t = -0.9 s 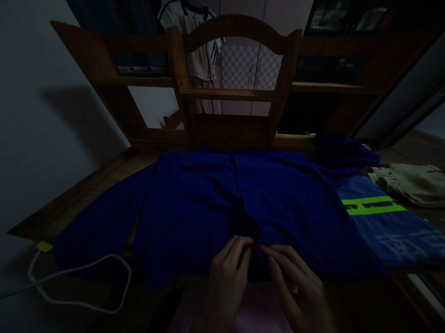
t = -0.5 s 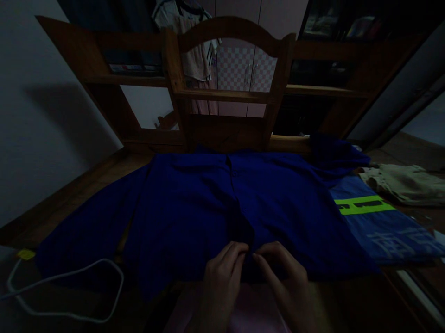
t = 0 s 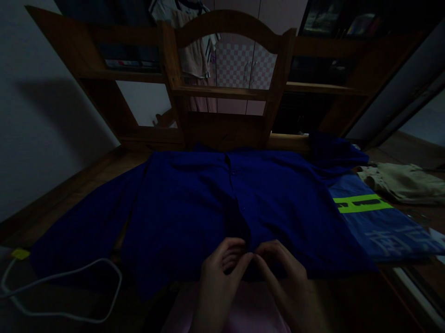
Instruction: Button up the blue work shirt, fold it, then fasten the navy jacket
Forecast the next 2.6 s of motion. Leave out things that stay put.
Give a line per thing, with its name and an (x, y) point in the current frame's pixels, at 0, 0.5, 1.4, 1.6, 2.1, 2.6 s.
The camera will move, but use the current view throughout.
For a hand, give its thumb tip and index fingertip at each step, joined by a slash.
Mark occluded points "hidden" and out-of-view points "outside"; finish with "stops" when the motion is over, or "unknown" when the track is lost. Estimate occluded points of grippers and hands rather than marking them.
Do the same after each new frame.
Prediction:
left hand: (250, 252)/(244, 245) (248, 251)/(243, 243) (245, 255)/(244, 246) (247, 255)/(244, 246) (248, 254)/(243, 249) (251, 256)/(250, 253)
right hand: (260, 258)/(259, 257) (259, 259)/(259, 258) (259, 267)/(257, 265) (261, 265)/(259, 267) (264, 264)/(260, 261) (266, 266)/(262, 263)

